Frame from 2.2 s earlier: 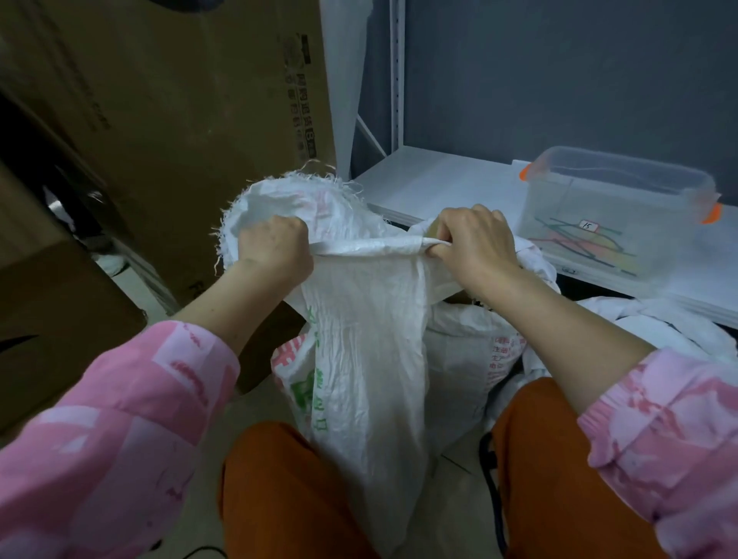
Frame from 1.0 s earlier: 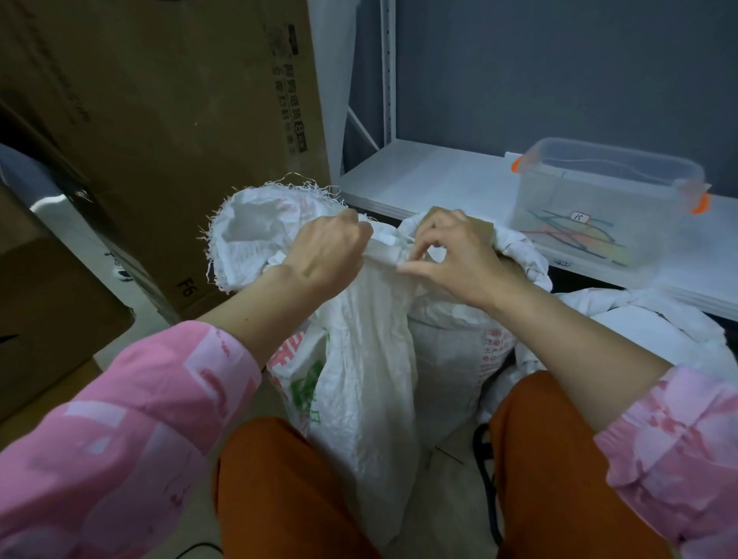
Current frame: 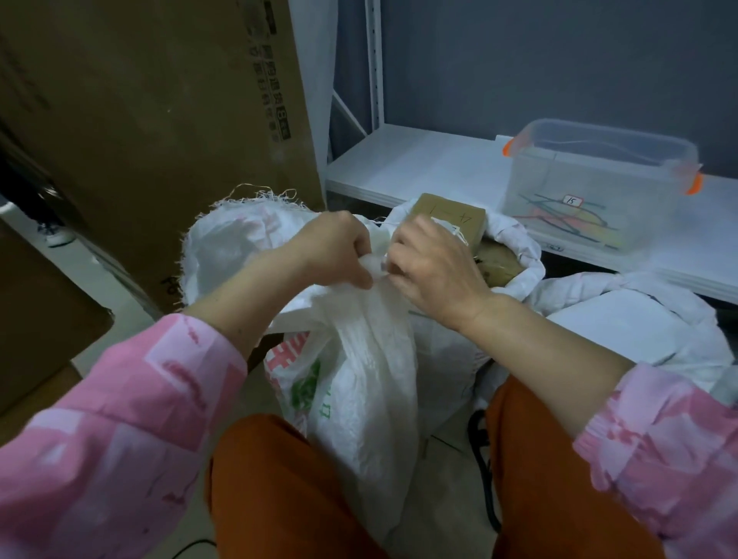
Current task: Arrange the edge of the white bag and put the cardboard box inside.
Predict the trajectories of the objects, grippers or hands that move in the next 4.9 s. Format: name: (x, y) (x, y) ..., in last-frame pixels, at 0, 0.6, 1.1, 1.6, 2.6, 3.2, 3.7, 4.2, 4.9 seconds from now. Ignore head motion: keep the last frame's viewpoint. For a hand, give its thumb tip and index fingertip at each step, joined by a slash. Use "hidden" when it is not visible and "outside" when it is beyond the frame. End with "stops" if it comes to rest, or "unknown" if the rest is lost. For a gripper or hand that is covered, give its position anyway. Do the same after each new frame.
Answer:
white woven sack with frayed edge and red-green print: (340, 352) (335, 355) (327, 356) (326, 357) (322, 358) (336, 370) (356, 370) (344, 380) (342, 400)
left hand: (366, 279)/(362, 268) (330, 268)/(334, 267) (365, 287)/(356, 267) (342, 298)/(356, 281) (396, 324)/(380, 313) (364, 216)/(372, 218) (386, 236)/(378, 227) (412, 269)/(411, 261) (400, 266)/(394, 263)
right hand: (391, 264)/(402, 266) (411, 284)/(407, 278) (383, 287)/(391, 286) (388, 290)/(390, 283) (386, 281)/(407, 275) (447, 291)/(452, 300) (410, 247)/(417, 260) (412, 270)/(431, 275) (414, 301)/(418, 311)

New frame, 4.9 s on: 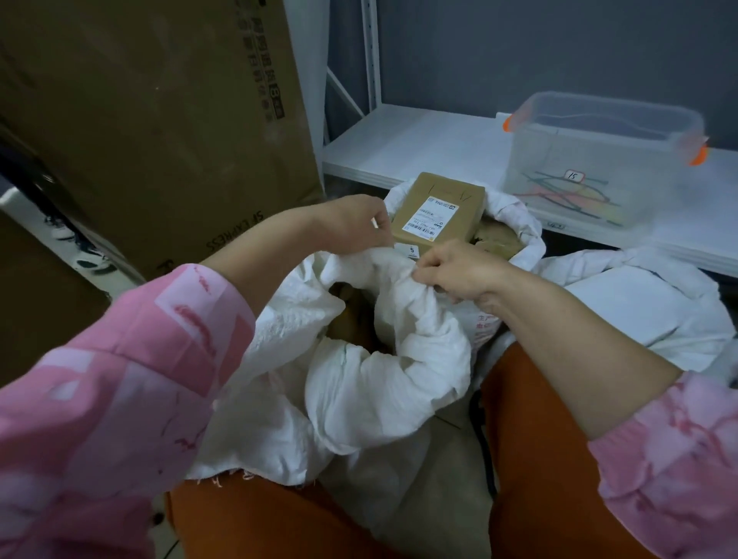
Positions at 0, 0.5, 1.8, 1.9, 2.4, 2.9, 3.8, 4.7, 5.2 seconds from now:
white woven sack with frayed edge and red-green print: (340, 375) (355, 397) (367, 382) (365, 388) (366, 390) (371, 403) (377, 412) (369, 403) (374, 408)
left hand: (396, 240)/(390, 237) (408, 278)/(407, 278) (342, 256)/(346, 264) (329, 250)/(335, 259) (387, 251)/(356, 245) (360, 263)/(366, 263) (366, 275)/(361, 285) (336, 323)/(337, 310) (351, 276)/(330, 293)
right hand: (411, 276)/(415, 285) (452, 296)/(460, 307) (465, 249)/(458, 248) (481, 245)/(473, 246) (471, 240)/(462, 239) (418, 260)/(416, 231) (438, 248)/(443, 252) (431, 252)/(425, 253) (426, 249)/(414, 252)

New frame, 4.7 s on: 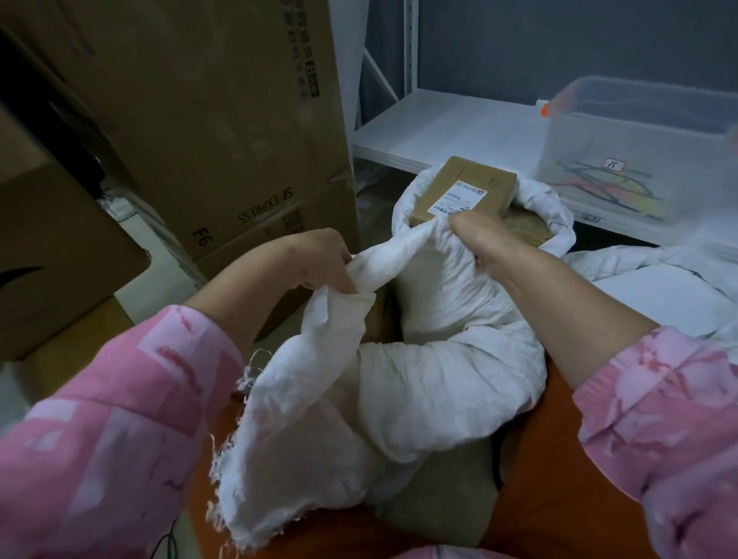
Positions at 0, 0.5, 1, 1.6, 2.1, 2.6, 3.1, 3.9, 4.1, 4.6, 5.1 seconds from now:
white woven sack with frayed edge and red-green print: (381, 369) (386, 374) (401, 372) (387, 368) (367, 364) (369, 356) (362, 355) (376, 341) (379, 337) (363, 316) (370, 326)
left hand: (355, 289)/(356, 278) (372, 244)/(350, 259) (362, 235)/(369, 249) (356, 258)/(352, 247) (288, 244)/(298, 243) (325, 235)/(334, 247) (351, 220)/(316, 238) unknown
right hand: (454, 228)/(447, 228) (448, 225)/(437, 229) (447, 219)/(447, 191) (395, 225)/(390, 238) (407, 219)/(405, 230) (372, 217)/(373, 197) (369, 226)/(378, 227) unknown

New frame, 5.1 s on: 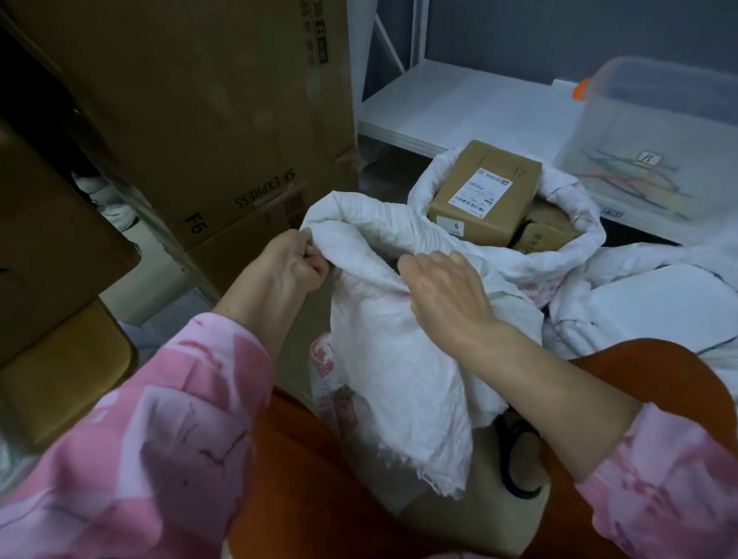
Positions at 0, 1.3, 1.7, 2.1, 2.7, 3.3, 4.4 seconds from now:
white woven sack with frayed edge and red-green print: (404, 340) (411, 365) (398, 366) (409, 359) (394, 350) (393, 361) (397, 367)
left hand: (320, 234)/(315, 237) (339, 290)/(347, 287) (325, 289)/(352, 288) (355, 276)/(348, 287) (309, 258)/(327, 260) (376, 337)/(388, 302) (401, 336)/(400, 318)
right hand: (442, 310)/(419, 294) (405, 244)/(395, 229) (383, 235)/(379, 225) (417, 234)/(415, 238) (371, 329)/(385, 326) (447, 333)/(427, 324) (438, 330)/(420, 313)

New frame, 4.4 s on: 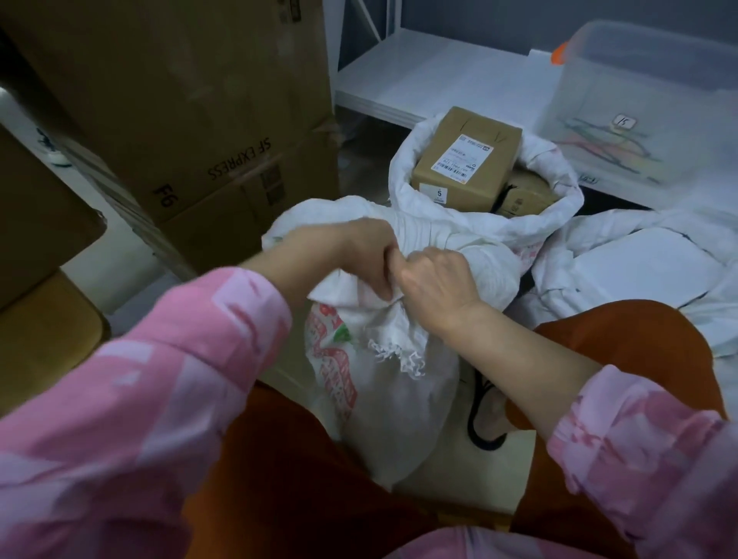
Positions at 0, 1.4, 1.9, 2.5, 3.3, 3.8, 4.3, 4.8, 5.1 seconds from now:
white woven sack with frayed edge and red-green print: (386, 328) (381, 330) (380, 339) (379, 332) (366, 346) (363, 340) (360, 330) (355, 333) (352, 332)
left hand: (390, 296)/(388, 280) (379, 280)/(385, 274) (395, 298)/(391, 279) (372, 314)/(376, 311) (372, 312)/(370, 300) (379, 350)/(369, 329) (373, 318)/(379, 317) (364, 365)/(376, 354) (346, 361)/(360, 352)
right hand: (426, 290)/(408, 273) (407, 292)/(417, 276) (441, 311)/(430, 306) (427, 323)/(423, 308) (400, 336)/(403, 316) (422, 312)/(414, 308) (409, 304)/(426, 286) (389, 323)/(411, 325) (440, 293)/(451, 292)

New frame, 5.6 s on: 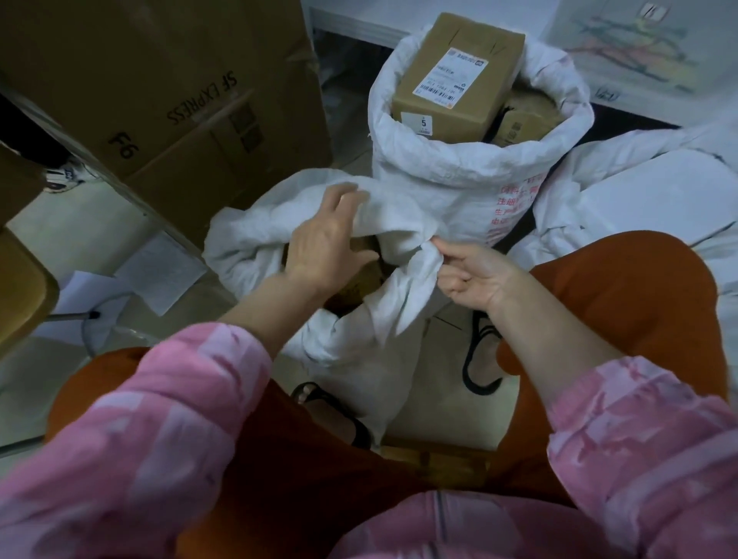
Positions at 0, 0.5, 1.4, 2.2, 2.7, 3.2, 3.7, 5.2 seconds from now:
white woven sack with frayed edge and red-green print: (340, 300) (368, 292) (369, 292) (356, 297) (362, 298) (369, 300) (375, 309) (382, 308)
left hand: (373, 250)/(363, 199) (369, 189)/(345, 189) (372, 194)/(373, 202) (361, 185)/(356, 190) (362, 212)/(344, 184) (359, 186)/(353, 198) (368, 175)/(336, 168) (340, 184)/(315, 193)
right hand: (429, 242)/(432, 247) (458, 254)/(463, 265) (442, 228)/(449, 232) (380, 181)/(387, 177) (424, 199)/(426, 213) (396, 183)/(397, 157) (409, 179)/(398, 184) (377, 176)/(378, 189)

